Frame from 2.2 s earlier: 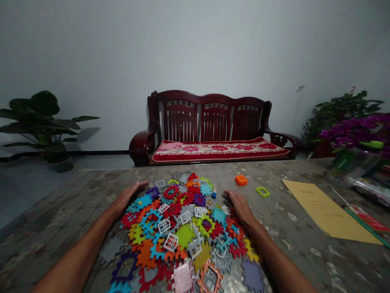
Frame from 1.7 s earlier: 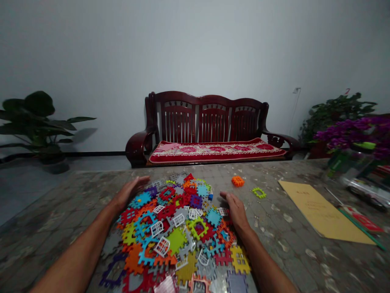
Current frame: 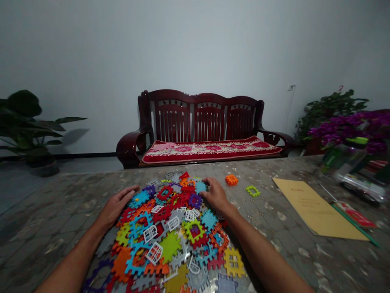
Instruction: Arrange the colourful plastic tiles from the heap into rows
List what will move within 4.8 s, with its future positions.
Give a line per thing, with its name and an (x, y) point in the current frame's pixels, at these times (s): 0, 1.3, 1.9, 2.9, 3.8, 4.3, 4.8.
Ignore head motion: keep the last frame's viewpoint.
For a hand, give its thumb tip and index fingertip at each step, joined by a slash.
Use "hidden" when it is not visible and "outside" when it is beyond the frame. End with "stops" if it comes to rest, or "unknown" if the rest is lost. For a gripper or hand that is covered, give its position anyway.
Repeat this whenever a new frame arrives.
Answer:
light blue solid tile: (200, 187) hidden (235, 194) hidden (236, 196) stops
grey solid tile: hidden (202, 192) (202, 192) (202, 192) (202, 192) (200, 192) (221, 197)

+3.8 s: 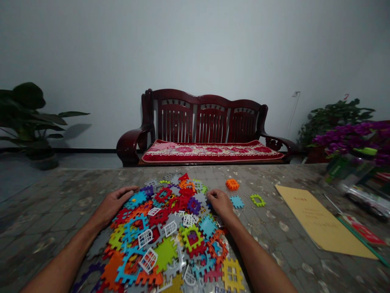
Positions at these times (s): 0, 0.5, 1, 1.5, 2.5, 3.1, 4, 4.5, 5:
grey solid tile: (200, 198) (199, 196) (221, 202) (226, 201) stops
purple tile: (194, 206) (194, 206) (194, 206) (194, 206) (194, 206) (195, 206) (254, 190) (253, 198) (253, 199)
right hand: (208, 195)/(207, 198) (203, 196)/(205, 198) (230, 195)/(228, 197) (240, 203)/(233, 197) (219, 207)/(214, 204) (198, 214)/(194, 200) (254, 191)/(249, 186) (260, 203)/(251, 195) (256, 201)/(249, 194)

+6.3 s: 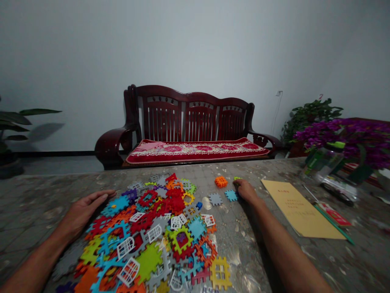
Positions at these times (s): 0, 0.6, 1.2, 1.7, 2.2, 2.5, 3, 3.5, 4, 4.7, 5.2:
white window piece: (208, 221) (208, 221) (208, 221) (208, 221) (208, 221) (208, 221) (208, 221) (208, 221) (208, 221) (208, 218) (216, 212)
right hand: (242, 188)/(233, 183) (239, 187)/(235, 180) (217, 184)/(220, 177) (227, 182)/(228, 174) (219, 183)/(222, 178) (215, 185)/(220, 179) (227, 182)/(228, 178) (238, 188)/(234, 182) (230, 200)/(229, 190) (210, 221)/(205, 210) (215, 216)/(216, 217)

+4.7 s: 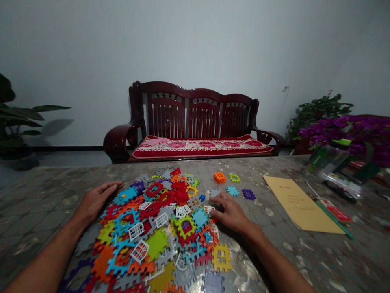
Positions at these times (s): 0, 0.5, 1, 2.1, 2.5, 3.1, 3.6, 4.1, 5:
white window piece: (210, 210) (218, 204) hidden (224, 220) stops
orange frame tile: (211, 218) (211, 218) (210, 210) (235, 208) stops
light blue solid tile: (200, 217) (200, 217) (200, 217) (200, 217) (200, 217) (200, 217) (200, 217) (201, 214) (214, 207)
right hand: (212, 213)/(208, 202) (217, 208)/(218, 208) (211, 216)/(212, 209) (237, 201)/(230, 197) (236, 211)/(237, 201) (239, 211)/(237, 203) (223, 206)/(219, 204) (208, 212)/(202, 202) (216, 215)/(217, 207)

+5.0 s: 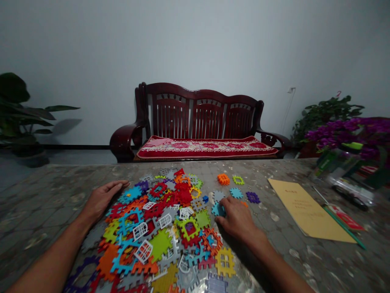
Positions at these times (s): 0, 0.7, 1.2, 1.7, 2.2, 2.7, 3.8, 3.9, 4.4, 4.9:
light blue solid tile: (218, 209) (235, 189) stops
grey frame tile: hidden (199, 205) (199, 205) (199, 205) (199, 205) (199, 205) (218, 194) (219, 195) (217, 195) (219, 189)
left hand: (127, 183)/(127, 183) (127, 184)/(128, 184) (127, 184)/(128, 183) (128, 184)/(128, 183) (127, 184)/(129, 184) (120, 187)/(106, 198) (123, 185)/(109, 197) stops
right hand: (220, 217)/(221, 210) (238, 195)/(235, 182) (239, 196)/(235, 182) (236, 196)/(234, 184) (230, 194)/(228, 185) (207, 201)/(202, 191) (222, 185)/(219, 183) (224, 187)/(220, 185) (218, 201)/(215, 187) (224, 198)/(216, 182)

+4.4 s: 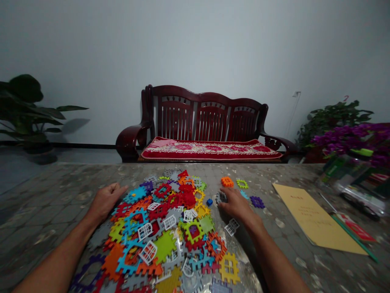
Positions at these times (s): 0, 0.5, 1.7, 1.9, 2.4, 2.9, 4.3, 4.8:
grey frame tile: (221, 198) (223, 192) (244, 186) (251, 187) stops
right hand: (222, 204)/(219, 190) (228, 201)/(220, 185) (249, 191)/(240, 185) (255, 192)/(248, 186) (247, 190)/(243, 185) (236, 196)/(237, 193) (209, 222)/(204, 215) (217, 211)/(210, 209)

